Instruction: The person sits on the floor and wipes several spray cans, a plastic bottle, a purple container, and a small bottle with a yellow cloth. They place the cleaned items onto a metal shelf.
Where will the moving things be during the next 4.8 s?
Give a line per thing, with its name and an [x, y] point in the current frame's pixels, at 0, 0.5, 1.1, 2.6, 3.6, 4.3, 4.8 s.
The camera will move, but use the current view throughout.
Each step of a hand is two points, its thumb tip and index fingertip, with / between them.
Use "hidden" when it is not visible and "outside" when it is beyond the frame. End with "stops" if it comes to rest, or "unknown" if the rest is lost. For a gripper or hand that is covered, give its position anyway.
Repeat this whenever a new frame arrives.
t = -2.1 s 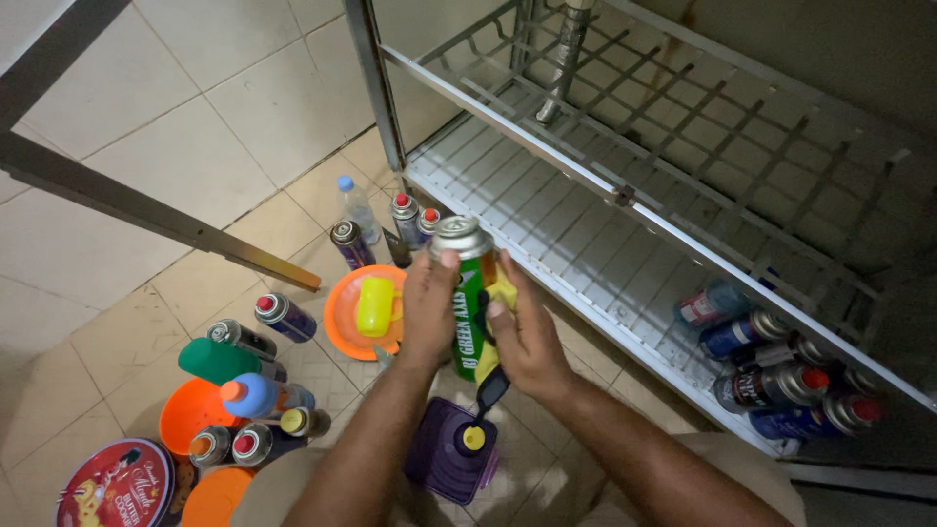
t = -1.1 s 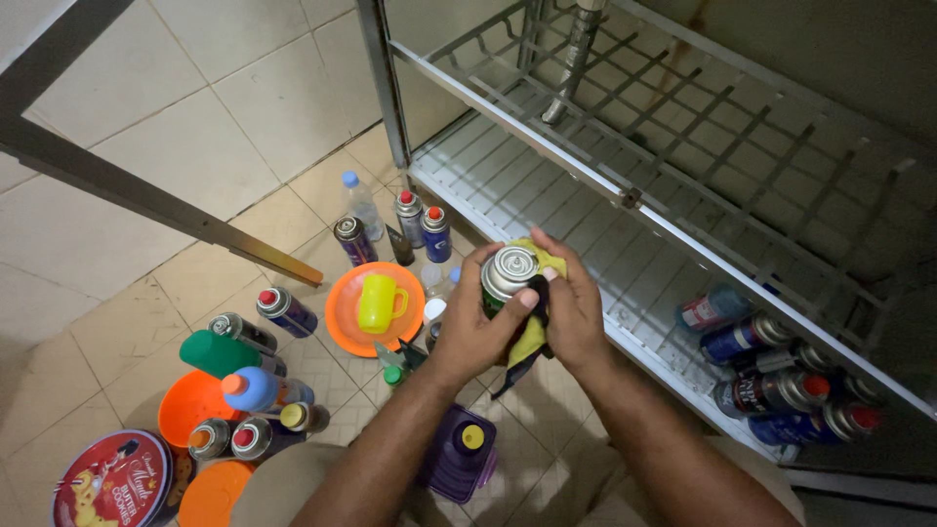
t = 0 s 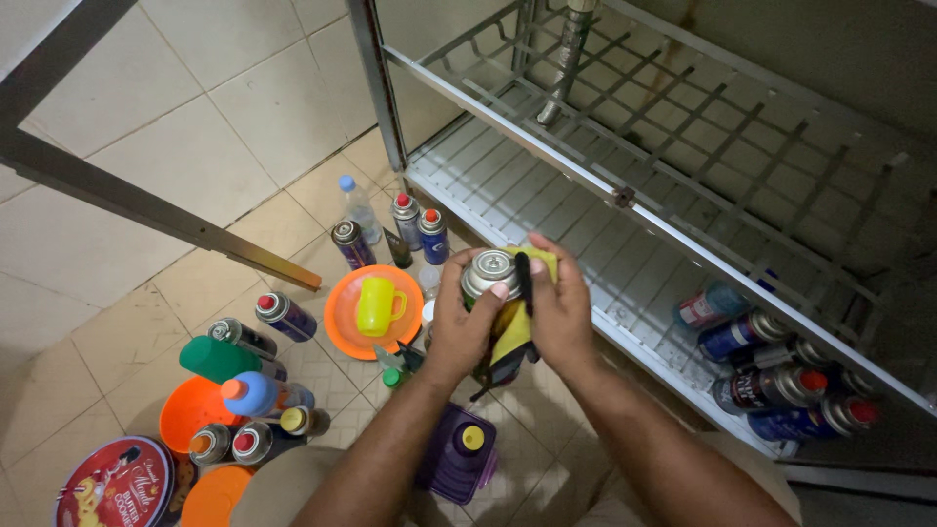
green and yellow spray can: [492, 296] [478, 300] [488, 302] [455, 300] [468, 293] [502, 298] [464, 302]
yellow cloth with black trim: [518, 310] [518, 300] [513, 312] [498, 305] [489, 295] [536, 276] [519, 269]
left hand: [500, 287]/[485, 256] [488, 273]/[467, 251] [498, 282]/[480, 255] [443, 251]/[425, 237] [419, 261]/[453, 243] [515, 286]/[481, 234] [509, 312]/[494, 246]
right hand: [536, 263]/[529, 239] [519, 282]/[523, 250] [529, 278]/[523, 242] [492, 295]/[491, 264] [476, 317]/[498, 253] [543, 262]/[543, 223] [517, 278]/[524, 227]

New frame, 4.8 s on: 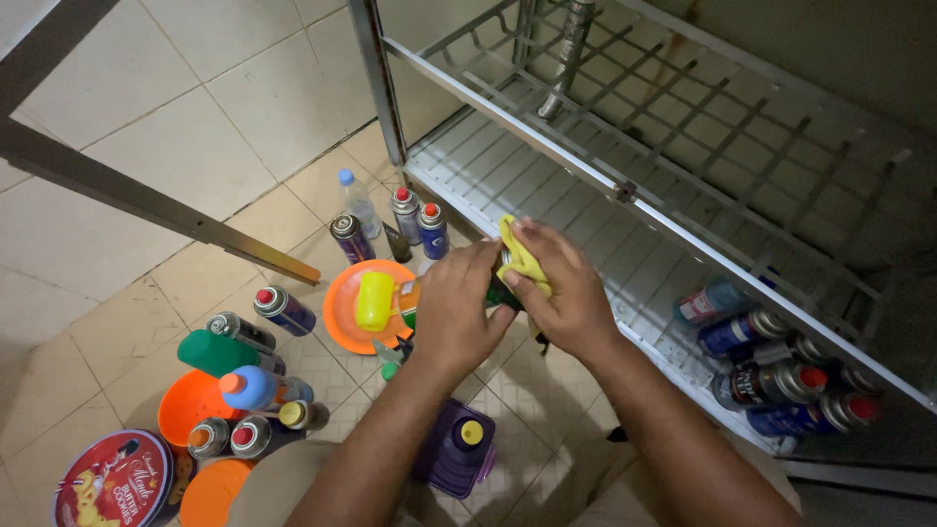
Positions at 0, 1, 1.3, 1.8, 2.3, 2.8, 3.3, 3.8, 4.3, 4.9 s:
green and yellow spray can: [466, 297] [469, 304] [478, 301] [504, 324] [497, 301] [444, 254] [494, 292] [449, 261] [493, 291] [448, 262]
yellow cloth with black trim: [521, 263] [548, 302] [556, 294] [568, 254] [550, 260] [458, 298] [520, 248] [470, 295] [515, 252] [464, 301]
left hand: [511, 308]/[496, 240] [529, 323]/[503, 249] [512, 329]/[480, 282] [523, 321]/[502, 303] [490, 256]/[504, 279] [419, 226]/[445, 235] [476, 255]/[495, 258] [436, 238]/[462, 248] [477, 263]/[498, 263] [430, 252]/[459, 261]
right hand: [520, 273]/[527, 222] [529, 255]/[528, 243] [538, 254]/[532, 239] [588, 223]/[580, 207] [569, 239]/[560, 212] [462, 348]/[446, 300] [512, 278]/[521, 224] [468, 327]/[480, 259] [513, 281]/[530, 226] [467, 334]/[463, 280]

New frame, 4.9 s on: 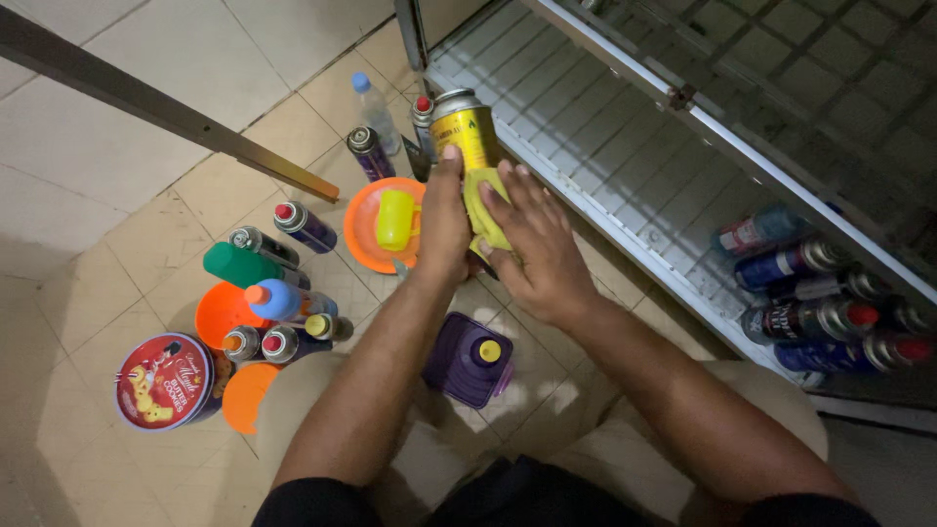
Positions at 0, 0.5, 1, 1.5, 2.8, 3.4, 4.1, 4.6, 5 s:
green and yellow spray can: [468, 164] [531, 208] [479, 175] [513, 208] [477, 198] [485, 199] [469, 194] [502, 209] [502, 194]
yellow cloth with black trim: [486, 208] [579, 141] [507, 193] [553, 152] [500, 189] [508, 190] [498, 196] [528, 176] [528, 165]
left hand: [448, 152]/[481, 163] [515, 177]/[528, 174] [446, 141]/[489, 139] [518, 171]/[518, 154] [468, 144]/[478, 134] [457, 141]/[497, 152] [450, 131]/[460, 129] [496, 162]/[489, 147] [493, 158]/[483, 136]
right hand: [489, 245]/[485, 184] [570, 163]/[597, 103] [497, 226]/[525, 147] [541, 192]/[569, 120] [501, 234]/[505, 158] [498, 230]/[508, 159] [487, 243]/[504, 162] [520, 206]/[534, 139] [524, 197]/[536, 128]

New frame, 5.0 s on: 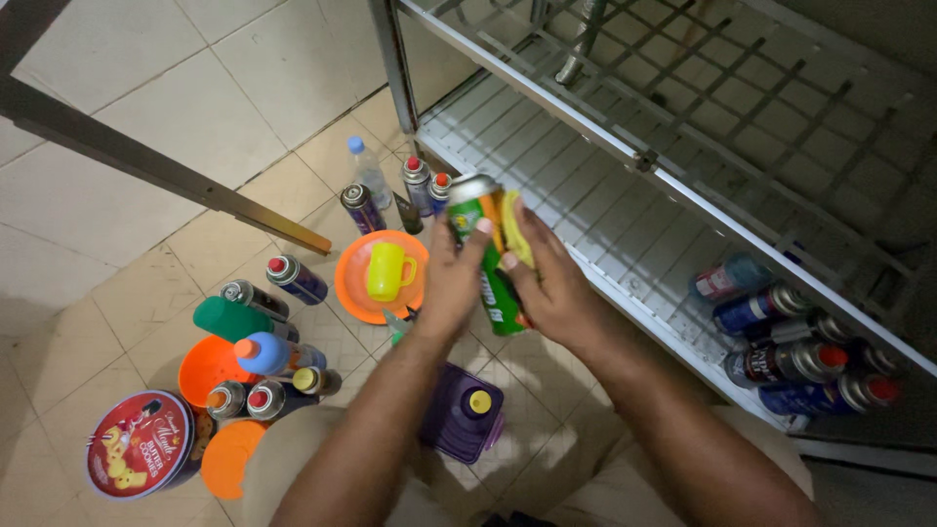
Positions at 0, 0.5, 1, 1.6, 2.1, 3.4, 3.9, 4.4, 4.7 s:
green and yellow spray can: [490, 256] [460, 241] [492, 247] [463, 232] [466, 238] [459, 235] [454, 235] [459, 232] [471, 220]
yellow cloth with black trim: [514, 231] [514, 252] [542, 239] [554, 255] [520, 235] [534, 251] [533, 270] [538, 242] [559, 224]
left hand: [483, 225]/[474, 205] [421, 201]/[427, 196] [502, 299]/[503, 209] [471, 266]/[458, 198] [485, 268]/[469, 204] [475, 267]/[475, 204] [473, 269]/[475, 203] [477, 264]/[476, 193] [497, 255]/[445, 187]
right hand: [510, 259]/[520, 201] [481, 302]/[518, 208] [513, 282]/[534, 206] [573, 256]/[567, 212] [530, 265]/[527, 234] [524, 265]/[528, 242] [521, 275]/[523, 249] [534, 255]/[539, 223] [557, 228]/[564, 194]

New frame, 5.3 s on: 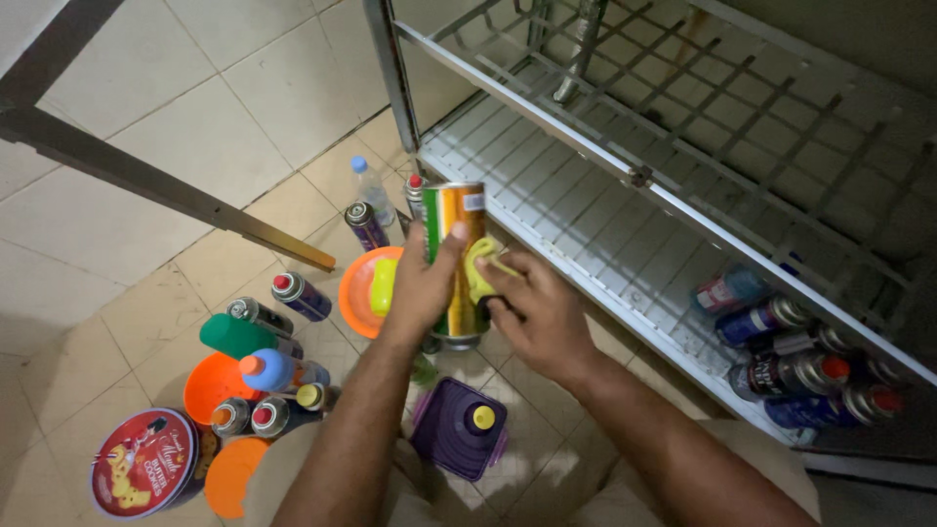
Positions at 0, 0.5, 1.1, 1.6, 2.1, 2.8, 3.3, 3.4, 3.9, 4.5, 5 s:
green and yellow spray can: [457, 263] [486, 269] [498, 275] [459, 239] [503, 274] [490, 261] [510, 268] [537, 279] [687, 333] [795, 343] [843, 349]
yellow cloth with black trim: [485, 269] [521, 249] [538, 238] [497, 265] [549, 240] [525, 254] [554, 311] [575, 318] [642, 372] [687, 385] [693, 388]
left hand: [459, 228]/[456, 218] [480, 251]/[462, 209] [514, 268]/[492, 213] [461, 237]/[432, 190] [509, 284]/[487, 218] [491, 266]/[466, 205] [494, 247]/[499, 253] [512, 260]/[497, 266] [666, 330]/[642, 310] [774, 355]/[752, 338] [812, 357]/[788, 336]
right hand: [492, 304]/[483, 260] [523, 272]/[521, 223] [541, 263]/[541, 216] [505, 298]/[493, 255] [550, 259]/[550, 211] [532, 272]/[526, 225] [552, 309]/[549, 269] [572, 305]/[573, 266] [682, 339]/[669, 329] [736, 378]/[750, 365] [731, 375]/[764, 371]

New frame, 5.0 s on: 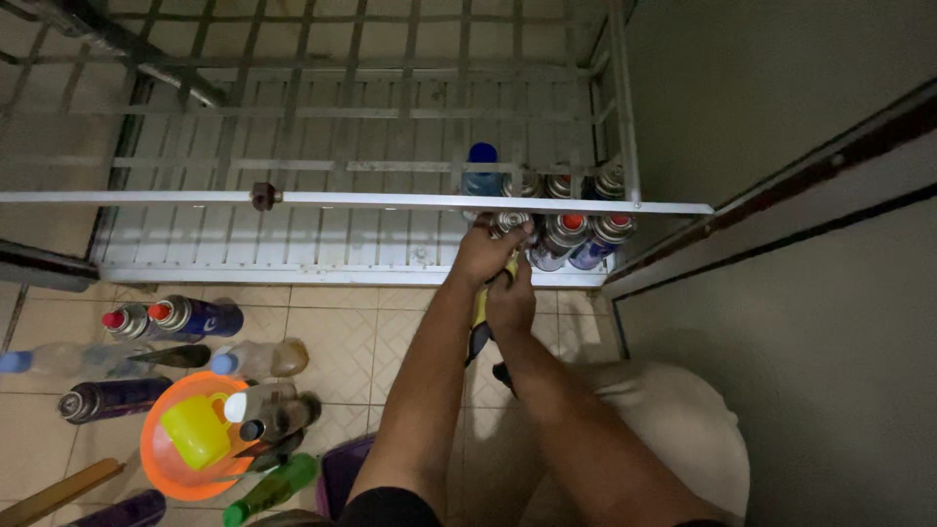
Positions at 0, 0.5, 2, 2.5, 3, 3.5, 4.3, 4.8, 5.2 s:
green and yellow spray can: [509, 234] [518, 236] [476, 261] stops
yellow cloth with black trim: [486, 303] [487, 305] [358, 383] [352, 392] [365, 380] [358, 370] [316, 327] [267, 351] [141, 394]
purple lidded container: [344, 471] [344, 471] [344, 471] [344, 471] [380, 480] [388, 450] [190, 371] [122, 394] [190, 377]
left hand: [530, 225]/[513, 212] [532, 228]/[521, 220] [211, 455]/[204, 453] [315, 495]/[263, 508] [346, 506]/[325, 500] [368, 464]/[357, 459] [120, 430]/[141, 431] [56, 473]/[58, 454] [152, 428]/[132, 416]
right hand: [502, 272]/[524, 247] [500, 270]/[532, 253] [338, 364]/[336, 343] [330, 383]/[323, 361] [345, 369]/[340, 347] [336, 358]/[335, 334] [256, 283]/[242, 279] [208, 323]/[180, 287] [186, 405]/[134, 373]

